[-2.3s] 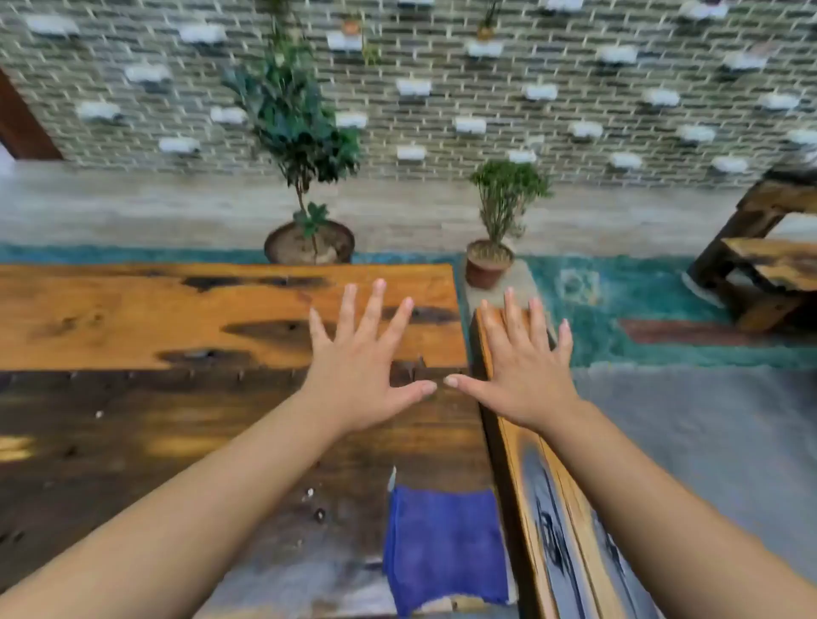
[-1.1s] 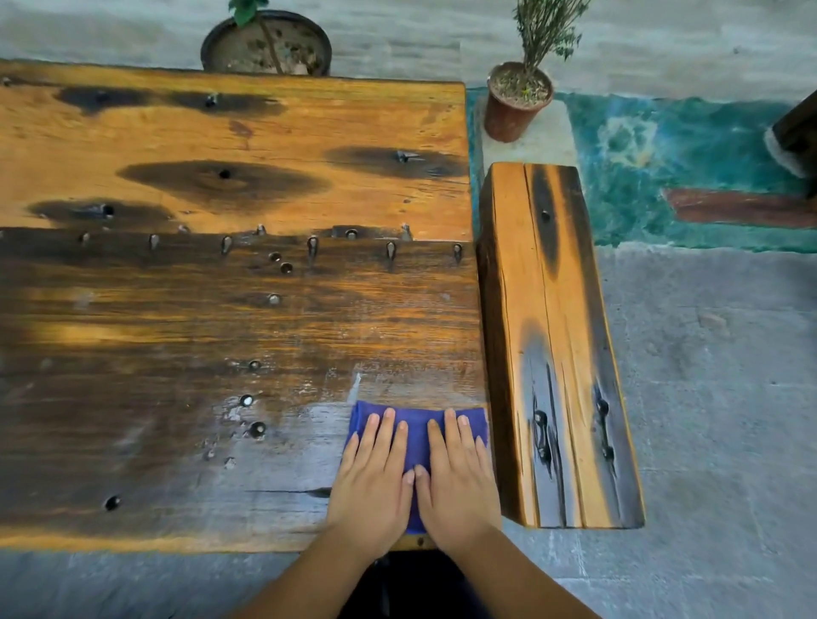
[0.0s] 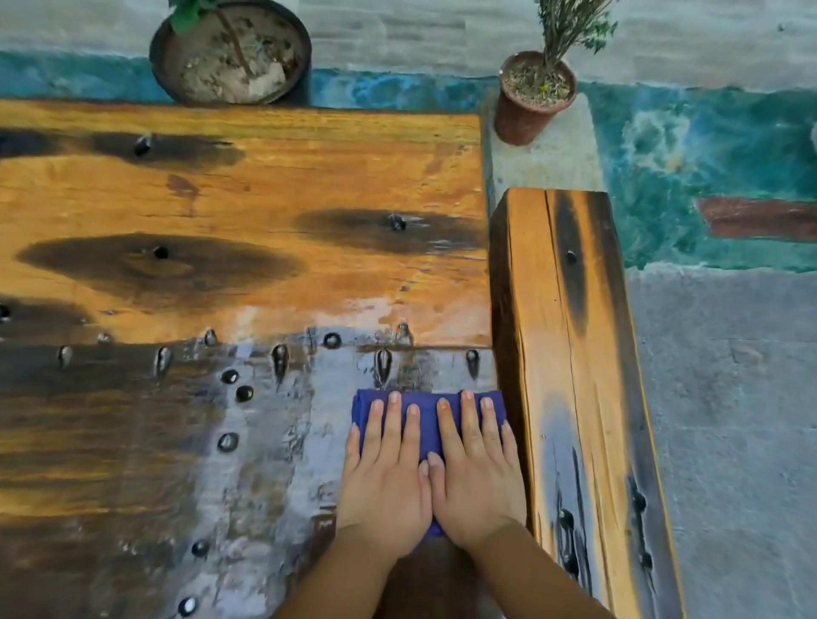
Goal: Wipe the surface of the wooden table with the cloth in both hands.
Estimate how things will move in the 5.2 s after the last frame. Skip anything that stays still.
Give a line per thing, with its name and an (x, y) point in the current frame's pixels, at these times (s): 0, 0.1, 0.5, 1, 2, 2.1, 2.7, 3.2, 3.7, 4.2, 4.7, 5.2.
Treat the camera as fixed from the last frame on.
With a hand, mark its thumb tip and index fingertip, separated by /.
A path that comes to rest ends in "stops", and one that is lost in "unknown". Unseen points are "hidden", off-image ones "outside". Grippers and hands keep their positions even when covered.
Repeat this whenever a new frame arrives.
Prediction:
purple folded cloth: (429, 459) (430, 420) (430, 283) (429, 139) (432, 312) (433, 367) outside outside outside outside (308, 488) (321, 390)
left hand: (423, 461)/(406, 413) (423, 417)/(407, 370) (423, 284)/(409, 244) (424, 146)/(411, 114) (425, 311)/(413, 268) (427, 362)/(413, 315) outside outside outside outside (298, 487)/(295, 431) (313, 392)/(310, 348)
right hand: (435, 452)/(447, 404) (437, 409)/(448, 363) (437, 281)/(447, 242) (435, 145)/(443, 112) (439, 306)/(450, 267) (440, 359)/(452, 316) outside outside outside outside (313, 482)/(338, 423) (323, 385)/(347, 329)

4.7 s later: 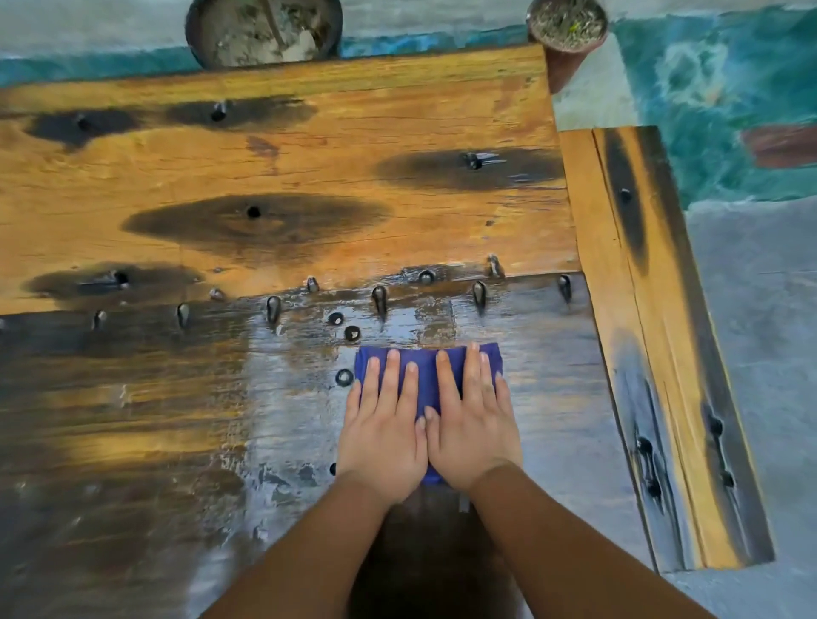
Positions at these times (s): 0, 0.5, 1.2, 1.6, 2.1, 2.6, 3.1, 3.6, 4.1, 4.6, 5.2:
purple folded cloth: (429, 412) (428, 324) (424, 174) (418, 88) (417, 79) (414, 197) (434, 442) outside outside outside outside
left hand: (419, 412)/(407, 364) (418, 327)/(408, 288) (417, 171)/(405, 138) (410, 81)/(400, 50) (410, 70)/(398, 37) (406, 202)/(390, 165) (423, 450)/(404, 397) outside/(403, 574) outside/(419, 574) outside/(309, 588) outside/(273, 593)
right hand: (432, 407)/(448, 352) (426, 320)/(444, 265) (428, 165)/(440, 126) (420, 75)/(431, 39) (419, 63)/(428, 31) (418, 196)/(428, 157) (437, 443)/(450, 389) outside/(456, 569) outside/(456, 570) outside/(350, 577) outside/(310, 575)

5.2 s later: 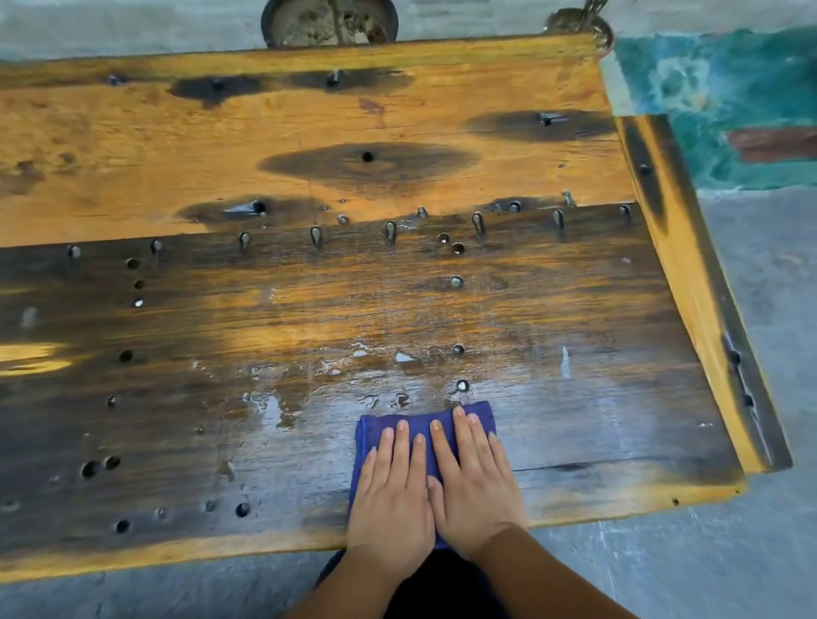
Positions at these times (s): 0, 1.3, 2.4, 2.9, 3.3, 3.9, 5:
purple folded cloth: (428, 476) (421, 294) (407, 160) (398, 80) (396, 68) (402, 184) (406, 476)
left hand: (424, 485)/(412, 451) (421, 288)/(410, 257) (404, 152)/(397, 130) (393, 70)/(386, 46) (391, 56)/(384, 33) (397, 185)/(388, 157) (398, 486)/(387, 439)
right hand: (433, 483)/(442, 435) (428, 290)/(436, 262) (411, 152)/(417, 123) (404, 66)/(407, 38) (401, 51)/(403, 29) (407, 179)/(412, 149) (411, 481)/(425, 440)

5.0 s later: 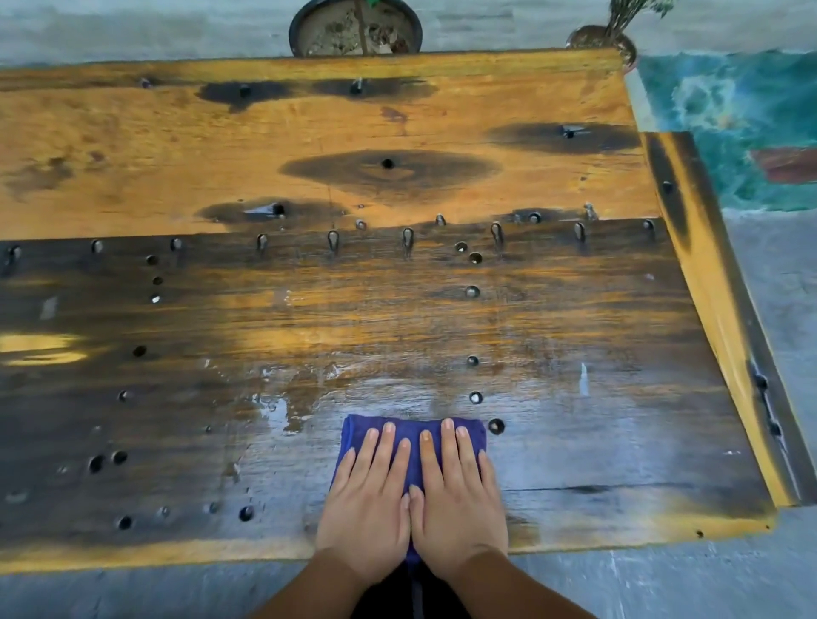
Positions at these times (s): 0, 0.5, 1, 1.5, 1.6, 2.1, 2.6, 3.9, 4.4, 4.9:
purple folded cloth: (414, 488) (412, 488) (393, 489) (348, 496) (349, 495) (346, 450) (332, 341) (320, 206) (319, 107) (317, 83)
left hand: (405, 498)/(395, 448) (406, 499)/(399, 450) (382, 493)/(379, 442) (337, 509)/(337, 459) (338, 508)/(339, 459) (337, 445)/(336, 410) (328, 340)/(322, 310) (315, 199)/(306, 173) (313, 97)/(306, 75) (310, 72)/(305, 47)
right hand: (419, 493)/(434, 451) (417, 494)/(433, 451) (395, 486)/(417, 441) (351, 501)/(373, 449) (350, 503)/(372, 452) (348, 448)/(364, 405) (334, 331)/(343, 296) (323, 198)/(331, 171) (321, 94)/(326, 68) (319, 68)/(324, 43)

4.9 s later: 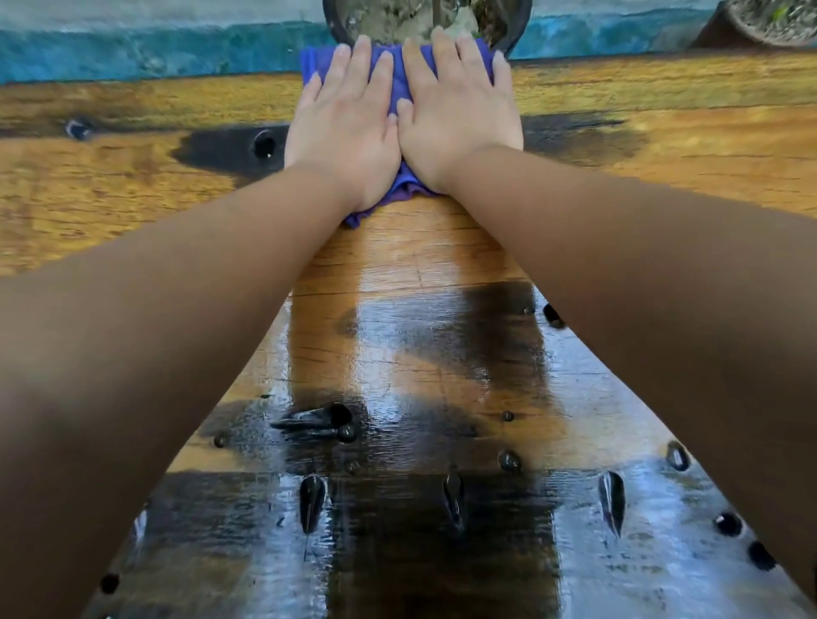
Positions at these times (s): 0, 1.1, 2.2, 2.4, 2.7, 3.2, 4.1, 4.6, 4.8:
purple folded cloth: (400, 123) (352, 494) outside outside outside outside outside (117, 588) (115, 576)
left hand: (391, 105)/(378, 50) (334, 512)/(323, 424) outside outside outside outside outside (82, 592)/(83, 501) (81, 578)/(86, 481)
right hand: (408, 97)/(415, 39) (356, 496)/(377, 412) outside outside outside outside outside (124, 566)/(159, 482) (130, 551)/(162, 475)

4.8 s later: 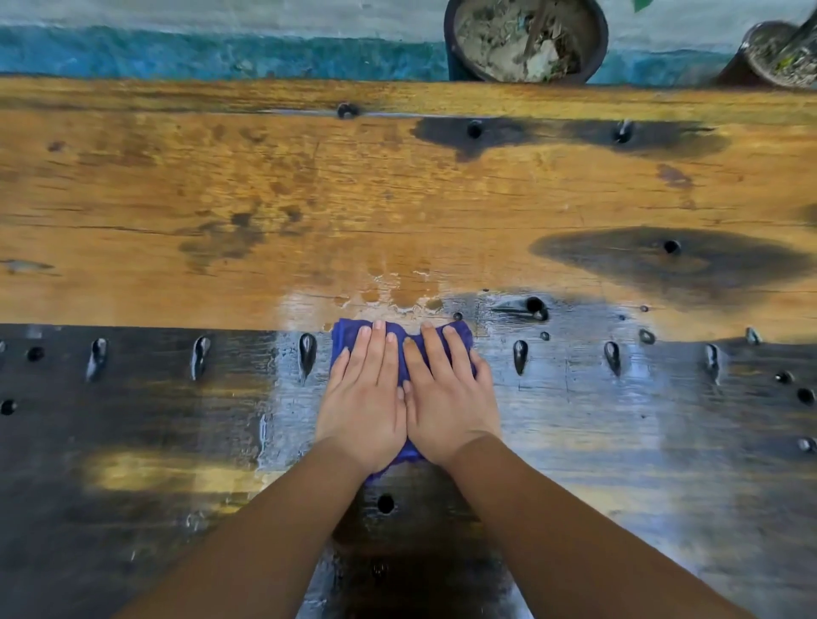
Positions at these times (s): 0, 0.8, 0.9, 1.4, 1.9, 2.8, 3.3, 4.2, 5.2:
purple folded cloth: (403, 392) (427, 202) (429, 170) (434, 121) (431, 176) outside outside outside outside
left hand: (399, 382)/(387, 331) (419, 187)/(410, 149) (422, 156)/(412, 117) (430, 94)/(419, 62) (426, 171)/(414, 133) outside/(406, 574) outside outside outside/(277, 613)
right hand: (408, 380)/(411, 342) (431, 185)/(441, 148) (436, 153)/(445, 117) (440, 94)/(449, 65) (436, 168)/(446, 128) outside/(449, 562) outside outside outside/(318, 615)

